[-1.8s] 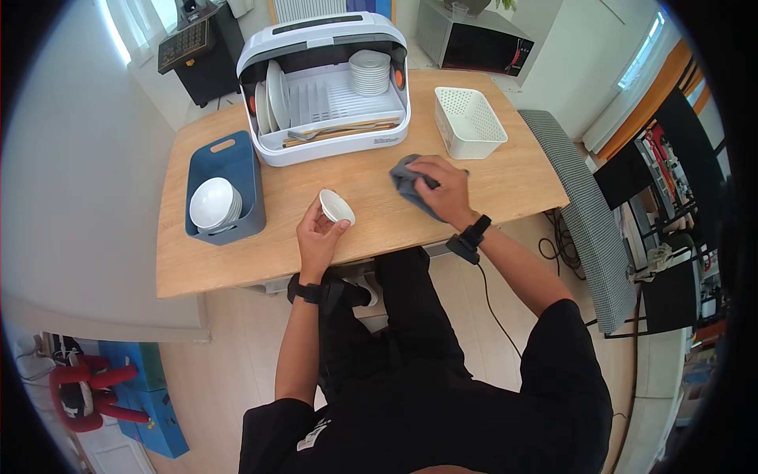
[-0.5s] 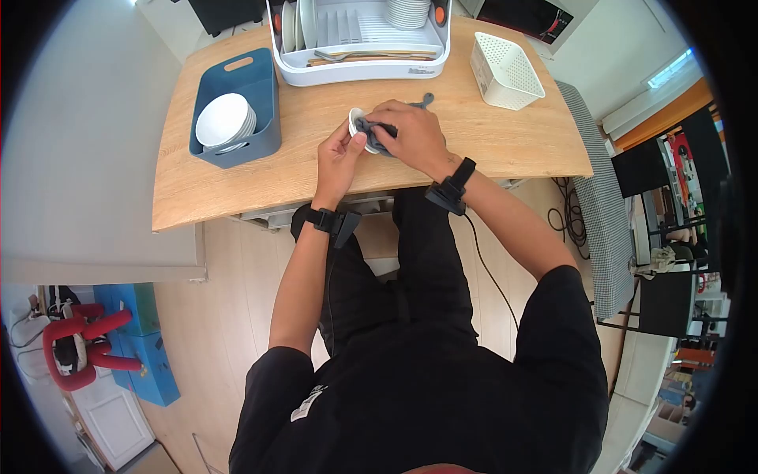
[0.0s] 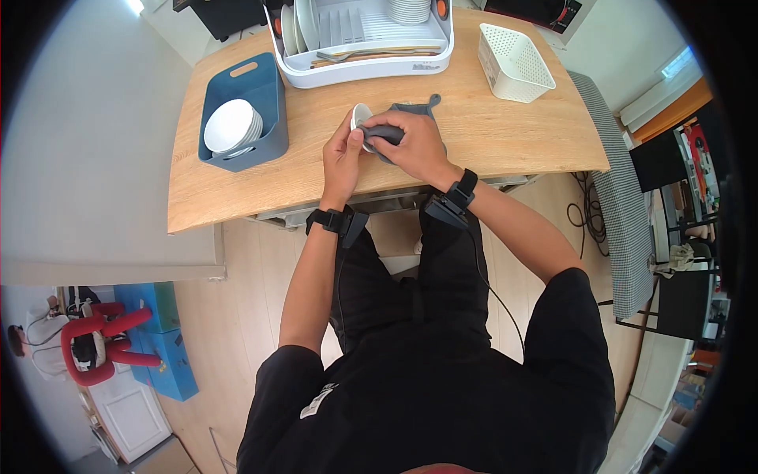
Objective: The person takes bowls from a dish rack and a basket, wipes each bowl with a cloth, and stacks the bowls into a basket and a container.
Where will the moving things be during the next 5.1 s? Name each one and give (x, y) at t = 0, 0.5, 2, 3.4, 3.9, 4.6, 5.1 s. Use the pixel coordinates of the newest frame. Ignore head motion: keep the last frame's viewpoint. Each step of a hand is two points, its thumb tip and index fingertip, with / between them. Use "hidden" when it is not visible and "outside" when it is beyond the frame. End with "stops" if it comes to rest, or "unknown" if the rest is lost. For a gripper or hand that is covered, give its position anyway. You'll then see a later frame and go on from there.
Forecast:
gray cloth: (398, 130) (407, 126) (373, 129) (386, 120) (389, 121) (379, 119) (386, 128)
small white bowl: (361, 124) (368, 125) (345, 119) (354, 64) (365, 87) (358, 56) (374, 51)
left hand: (360, 128)/(357, 108) (360, 130)/(356, 111) (340, 133)/(332, 113) (370, 92)/(326, 60) (382, 117)/(347, 77) (350, 80)/(344, 70) (370, 82)/(366, 68)
right hand: (374, 140)/(370, 126) (387, 129)/(378, 121) (359, 115)/(350, 104) (369, 95)/(365, 86) (367, 97)/(361, 87) (364, 96)/(363, 86) (364, 102)/(360, 96)

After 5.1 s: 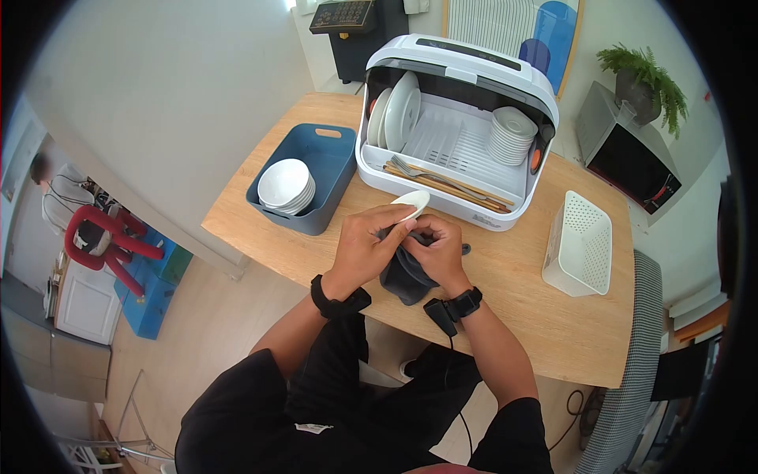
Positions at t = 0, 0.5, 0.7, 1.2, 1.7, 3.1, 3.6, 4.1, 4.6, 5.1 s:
gray cloth: (406, 270) (407, 260) (416, 246) (424, 238) (423, 238) (426, 239) (426, 239) (427, 239) (440, 225) (437, 230)
small white bowl: (410, 204) (381, 220) (378, 233) (280, 177) (281, 191) (292, 183) stops
small white bowl: (515, 121) (515, 121) (515, 121) (515, 121) (515, 121) (515, 121) (515, 121) (520, 124) (439, 162) (433, 184)
left hand: (409, 223)/(413, 206) (387, 223)/(388, 213) (373, 231)/(373, 223) (277, 178)/(280, 172) (288, 194)/(286, 193) (466, 163)/(464, 135) (514, 147)/(514, 126) (513, 134)/(515, 126) (432, 161)/(433, 155) (420, 173)/(427, 166)
right hand: (402, 235)/(401, 226) (412, 227)/(414, 217) (428, 213)/(433, 206) (438, 204)/(443, 199) (437, 205)/(443, 199) (435, 202)/(441, 196) (434, 203)/(439, 196) (436, 201)/(441, 195) (463, 193)/(470, 189) (460, 196)/(467, 190)

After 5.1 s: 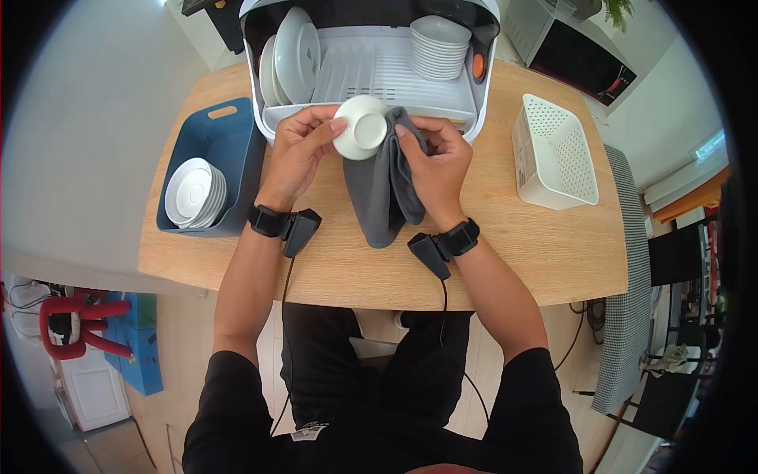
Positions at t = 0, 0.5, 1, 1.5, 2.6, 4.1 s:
gray cloth: (383, 181) (375, 192) (371, 204) (372, 200) (374, 189) (375, 188)
small white bowl: (360, 127) (365, 117) (366, 126) (362, 128) (347, 125) (345, 122)
left hand: (338, 119)/(345, 108) (362, 143)/(358, 121) (376, 161)/(369, 134) (374, 158)/(366, 128) (314, 107)/(355, 110) (314, 108)/(340, 103)
right hand: (398, 131)/(406, 122) (386, 141)/(393, 130) (376, 150)/(383, 138) (376, 152)/(384, 139) (387, 141)/(393, 129) (389, 139)/(396, 128)

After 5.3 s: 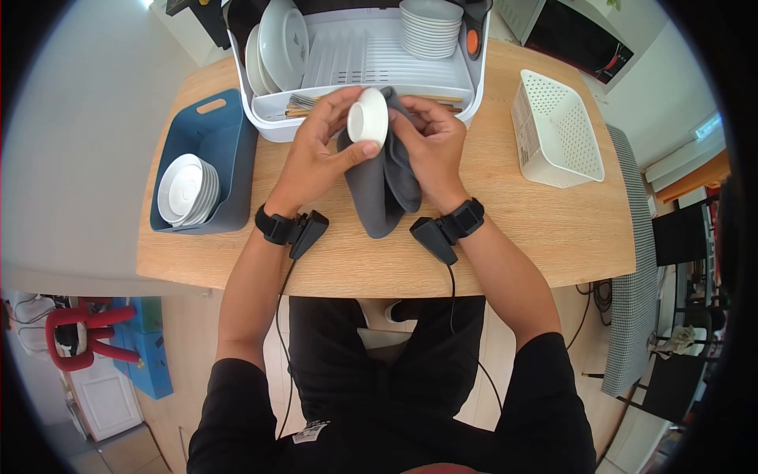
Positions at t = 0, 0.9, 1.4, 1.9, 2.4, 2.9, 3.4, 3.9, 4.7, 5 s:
gray cloth: (381, 174) (369, 191) (374, 186) (379, 173) (377, 177) (379, 185) (381, 168) (380, 167) (624, 218) (604, 220)
small white bowl: (368, 121) (363, 109) (367, 114) (362, 117) (353, 103) (362, 104) (354, 118) (236, 134) (186, 181) (184, 182)
left hand: (378, 146)/(361, 87) (364, 131)/(363, 88) (368, 134)/(368, 95) (361, 126)/(363, 94) (352, 117)/(346, 83) (361, 125)/(355, 87) (351, 118)/(356, 96) (215, 119)/(237, 112) (176, 172)/(178, 167) (175, 171)/(177, 162)
right hand: (388, 113)/(394, 99) (362, 144)/(363, 130) (377, 133)/(379, 117) (387, 124)/(390, 110) (366, 139)/(374, 108) (372, 140)/(370, 118) (383, 126)/(385, 104) (381, 124)/(386, 105) (657, 203)/(665, 189) (624, 206)/(632, 197)

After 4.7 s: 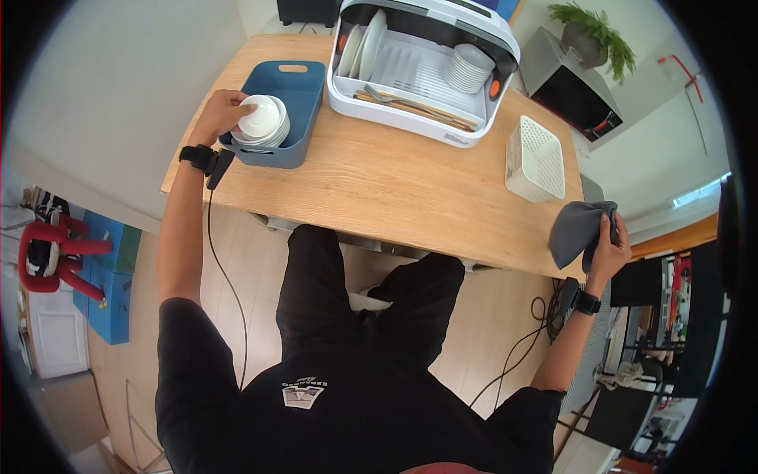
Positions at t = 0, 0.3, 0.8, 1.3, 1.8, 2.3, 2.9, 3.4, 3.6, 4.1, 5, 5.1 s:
gray cloth: (578, 232) (563, 235) (551, 236) stops
squarish white bowl: (475, 57) (475, 57) (475, 57) (475, 57) (475, 57) (475, 57) (478, 61) (475, 66) (473, 74) (474, 80) (385, 174) (384, 175)
left hand: (253, 105)/(252, 104) (250, 105)/(251, 99) (251, 112)/(251, 100) (256, 114)/(250, 101) (397, 88)/(392, 73) (468, 72)/(473, 55) (470, 72)/(472, 63) (475, 79)/(469, 77) (475, 89)/(469, 86) (475, 87)/(467, 76) (368, 163)/(373, 172) (369, 165)/(374, 173)
right hand: (602, 216)/(610, 210) (578, 220)/(585, 216) (539, 218)/(543, 210) (535, 215)/(539, 207) (533, 215)/(536, 207) (533, 215)/(536, 208) (533, 216)/(538, 208) (533, 215)/(538, 207) (533, 215)/(538, 207) (535, 214)/(538, 208) (529, 216)/(533, 206) (528, 216)/(533, 206)

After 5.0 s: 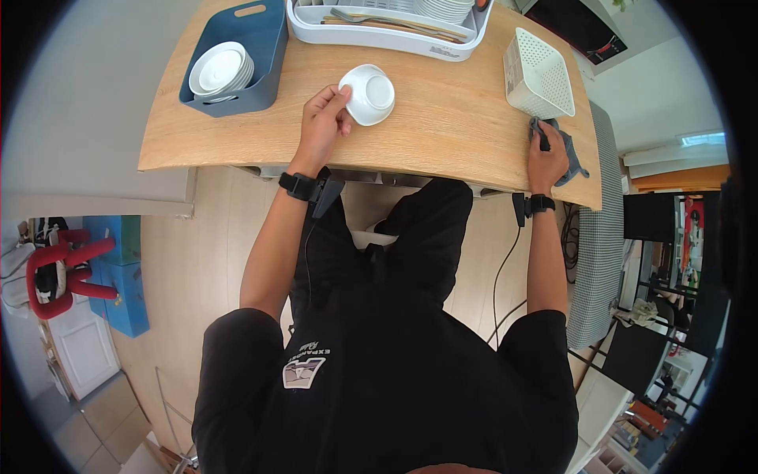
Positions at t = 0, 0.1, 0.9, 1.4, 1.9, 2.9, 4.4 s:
gray cloth: (563, 153) (563, 153) (528, 135) (419, 108) (423, 111) (407, 112) (420, 117)
squarish white bowl: (367, 95) (366, 96) (376, 99) (382, 100) (385, 103) (364, 83) (374, 97)
left hand: (344, 86)/(353, 95) (346, 87)/(354, 96) (360, 101)/(364, 105) (367, 107)/(372, 110) (369, 109)/(378, 108) (358, 101)/(365, 102) (346, 94)/(362, 100)
right hand: (537, 134)/(541, 123) (537, 133)/(541, 123) (515, 129)/(518, 118) (407, 98)/(400, 83) (400, 87)/(389, 72) (389, 122)/(381, 106) (402, 93)/(396, 78)

